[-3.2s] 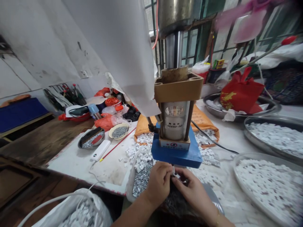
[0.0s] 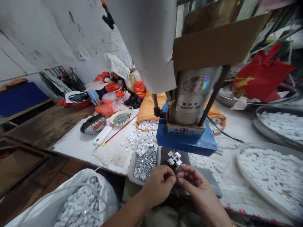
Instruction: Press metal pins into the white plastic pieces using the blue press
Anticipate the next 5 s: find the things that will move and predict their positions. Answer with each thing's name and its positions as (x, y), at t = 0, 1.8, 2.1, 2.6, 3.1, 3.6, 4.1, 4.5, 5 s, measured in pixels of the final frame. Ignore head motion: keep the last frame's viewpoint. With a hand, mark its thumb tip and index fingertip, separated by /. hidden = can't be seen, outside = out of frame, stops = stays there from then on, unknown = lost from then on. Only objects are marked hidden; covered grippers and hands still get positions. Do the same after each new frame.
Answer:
left hand: (172, 179)/(175, 181) (168, 179)/(172, 181) (179, 174)/(184, 179) (175, 178)/(179, 184) (174, 178)/(176, 182) (174, 181)/(181, 176) (171, 164)/(175, 163) (167, 155)/(171, 156) (169, 156)/(174, 157)

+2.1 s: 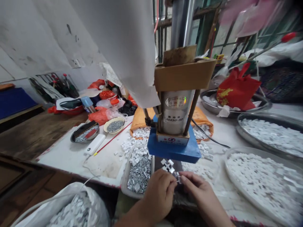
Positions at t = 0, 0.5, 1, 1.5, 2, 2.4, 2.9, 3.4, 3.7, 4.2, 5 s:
left hand: (171, 183)/(176, 187) (168, 187)/(172, 193) (167, 187)/(168, 191) (166, 190)/(173, 184) (163, 172)/(167, 171) (160, 163)/(164, 164) (162, 165)/(166, 165) (161, 169)/(166, 168) (158, 165)/(163, 164) (160, 163)/(164, 163) (161, 165)/(166, 165)
right hand: (181, 176)/(178, 174) (172, 182)/(172, 179) (171, 183)/(170, 183) (173, 182)/(172, 175) (175, 175)/(175, 170) (173, 169)/(173, 162) (167, 171)/(166, 162) (167, 173)/(167, 162) (164, 169)/(165, 162) (163, 169)/(163, 160) (164, 169)/(163, 164)

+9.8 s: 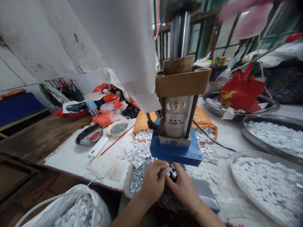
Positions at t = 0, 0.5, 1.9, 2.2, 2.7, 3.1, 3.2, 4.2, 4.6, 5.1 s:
linked cluster of white plastic pieces: (171, 172) (171, 171) (171, 171) (171, 171) (171, 171) (172, 171) (172, 170) (175, 172) (174, 171) (176, 183)
left hand: (164, 170)/(169, 168) (164, 170)/(169, 168) (163, 170)/(168, 168) (163, 169)/(168, 168) (165, 167)/(169, 167) (167, 166)/(171, 167) (167, 166)/(171, 166) (167, 170)/(173, 171) (166, 171)/(168, 173) (169, 176)/(172, 179)
right hand: (168, 173)/(166, 164) (168, 173)/(166, 164) (167, 173)/(166, 164) (168, 173)/(166, 163) (167, 173)/(167, 167) (167, 173)/(167, 166) (168, 173)/(167, 167) (185, 190)/(184, 176) (195, 197)/(198, 194) (175, 184)/(175, 182)

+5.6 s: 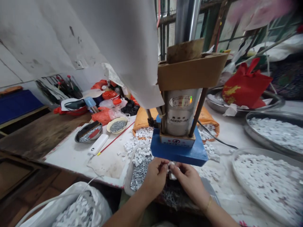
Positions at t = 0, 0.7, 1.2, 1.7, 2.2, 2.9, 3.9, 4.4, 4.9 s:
left hand: (165, 167)/(169, 166) (159, 167)/(164, 164) (148, 181)/(150, 184) (171, 189)/(174, 192) (147, 178)/(149, 176) (166, 182)/(170, 182) (133, 178)/(137, 181) (136, 184)/(139, 188) (172, 187)/(172, 182)
right hand: (171, 167)/(174, 172) (170, 172)/(171, 165) (176, 188)/(173, 192) (174, 187)/(171, 189) (181, 179)/(184, 193) (171, 186)/(170, 189) (167, 190)/(162, 191) (165, 190)/(163, 192) (172, 185)/(168, 181)

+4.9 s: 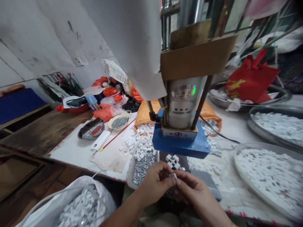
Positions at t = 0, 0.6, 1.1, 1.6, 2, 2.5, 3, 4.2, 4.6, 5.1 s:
linked cluster of white plastic pieces: (174, 162) (174, 162) (174, 163) (174, 164) (176, 163) (176, 164) (175, 159) (88, 198) hidden hidden
left hand: (174, 180)/(173, 175) (174, 183)/(184, 177) (168, 163)/(173, 163) (169, 159)/(173, 160) (170, 162)/(176, 163) (170, 164)/(172, 164) (172, 155)/(172, 155) (94, 198)/(99, 193) (149, 177)/(152, 178) (152, 169)/(155, 170)
right hand: (174, 178)/(169, 174) (178, 175)/(175, 176) (181, 169)/(179, 164) (171, 166)/(170, 157) (178, 172)/(177, 159) (196, 189)/(197, 184) (180, 171)/(180, 157) (172, 176)/(171, 176) (179, 174)/(175, 173) (175, 174)/(176, 174)

